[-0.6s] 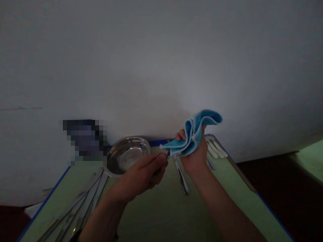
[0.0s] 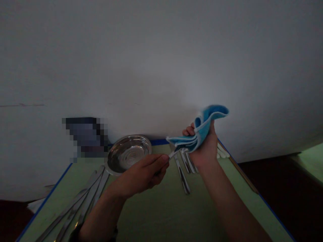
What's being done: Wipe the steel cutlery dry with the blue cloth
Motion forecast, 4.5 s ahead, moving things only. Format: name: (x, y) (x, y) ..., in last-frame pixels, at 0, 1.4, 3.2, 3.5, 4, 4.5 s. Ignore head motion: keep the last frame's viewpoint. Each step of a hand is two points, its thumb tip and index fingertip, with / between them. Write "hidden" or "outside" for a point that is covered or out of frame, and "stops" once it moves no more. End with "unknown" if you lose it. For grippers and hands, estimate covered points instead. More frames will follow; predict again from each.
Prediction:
blue cloth: (200, 130) (191, 133) (202, 138) (202, 138) (198, 141) (199, 140)
steel table knife: (177, 151) (177, 156) (165, 172) (166, 174) (166, 173) (172, 169)
left hand: (170, 156)/(164, 173) (177, 169)/(173, 173) (166, 180)/(163, 185) (170, 176)/(162, 188) (170, 192)/(164, 157) (178, 186)/(169, 154)
right hand: (210, 119)/(198, 124) (193, 123)/(190, 132) (207, 125)/(200, 128) (207, 125)/(200, 128) (201, 128)/(197, 131) (202, 127)/(197, 131)

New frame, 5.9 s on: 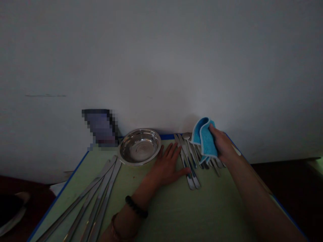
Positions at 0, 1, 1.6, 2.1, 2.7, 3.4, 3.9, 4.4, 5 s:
blue cloth: (204, 138) (175, 141) (175, 149) (193, 144) (211, 132) (175, 149) (184, 146) (209, 120) (181, 129)
steel table knife: (184, 162) (185, 174) stops
steel table knife: (80, 198) (90, 190) (96, 170) (167, 143) (163, 126) (161, 123) (156, 122) (157, 130) (177, 132)
left hand: (190, 172)/(181, 147) (109, 172)/(109, 168) (113, 147)/(119, 152) (175, 142)/(175, 154) (164, 132)/(169, 142) (162, 143)/(160, 146) (157, 140)/(159, 145) (158, 135)/(161, 142) (177, 142)/(176, 154)
right hand: (208, 125)/(202, 130) (175, 126)/(172, 133) (172, 129)/(172, 136) (186, 128)/(193, 124) (216, 104)/(199, 105) (193, 118)/(176, 125) (199, 135)/(193, 128) (212, 109)/(213, 107) (185, 121)/(183, 114)

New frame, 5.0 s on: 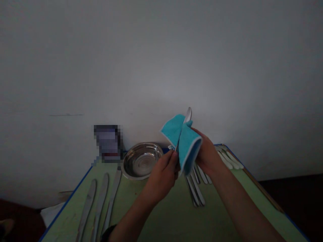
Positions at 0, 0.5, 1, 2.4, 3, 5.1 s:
blue cloth: (183, 141) (178, 138) (190, 132) (208, 137) (230, 139) hidden
steel table knife: (179, 143) (183, 144) (181, 152) (187, 151) (202, 161) (183, 158)
left hand: (180, 152)/(179, 164) (179, 160)/(178, 172) (178, 158)/(180, 172) (183, 159)/(182, 156) (194, 181)/(193, 171) (176, 170)/(170, 180)
right hand: (186, 134)/(184, 128) (190, 128)/(185, 132) (201, 124)/(195, 127) (204, 127)/(205, 134) (226, 126)/(222, 133) unknown

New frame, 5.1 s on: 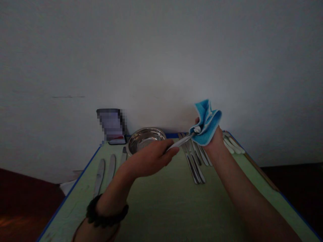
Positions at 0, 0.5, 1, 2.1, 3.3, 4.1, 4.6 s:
blue cloth: hidden (206, 125) (226, 117) (199, 157) (188, 162) (192, 161) (192, 161)
steel table knife: (186, 139) (190, 146) (198, 133) (183, 173) (184, 173) (185, 175) (184, 176)
left hand: (179, 150)/(173, 159) (190, 162)/(178, 165) (183, 148)/(181, 141) (174, 184)/(172, 201) (174, 186)/(168, 207) (175, 187)/(168, 209) (176, 187)/(169, 206)

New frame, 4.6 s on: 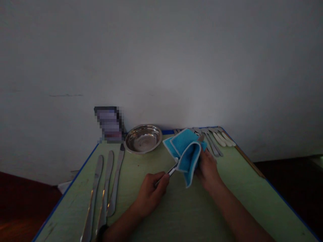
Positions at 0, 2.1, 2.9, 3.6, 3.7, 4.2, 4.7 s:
blue cloth: (185, 152) (204, 150) (179, 162) (205, 158) (205, 160) (199, 162) (201, 163)
steel table knife: (178, 165) (194, 171) (171, 134) (160, 133) (161, 138) (167, 141) (166, 142)
left hand: (170, 175)/(164, 192) (185, 200)/(173, 185) (165, 124)/(164, 133) (144, 127)/(142, 126) (149, 133)/(147, 134) (165, 141)/(165, 144) (158, 141)/(160, 144)
right hand: (197, 144)/(193, 148) (206, 143)/(208, 146) (177, 147)/(175, 150) (196, 147)/(193, 148) (196, 150)/(193, 151) (187, 151)/(188, 155) (190, 152)/(194, 156)

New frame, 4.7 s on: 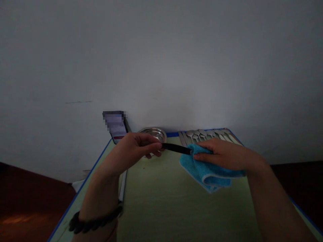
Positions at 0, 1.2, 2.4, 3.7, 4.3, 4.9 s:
blue cloth: (207, 169) (201, 171) (199, 167) (210, 127) (199, 126) (196, 123)
steel table knife: (171, 147) (180, 155) (182, 151) (192, 148) (185, 143) (182, 142)
left hand: (162, 146)/(164, 149) (171, 158)/(170, 160) (176, 152)/(174, 156) (184, 169)/(180, 182) (179, 147)/(167, 165) (174, 144)/(164, 160)
right hand: (194, 157)/(199, 162) (188, 154)/(197, 162) (187, 151)/(188, 156) (215, 116)/(214, 124) (213, 117)/(206, 122) (212, 118)/(203, 123)

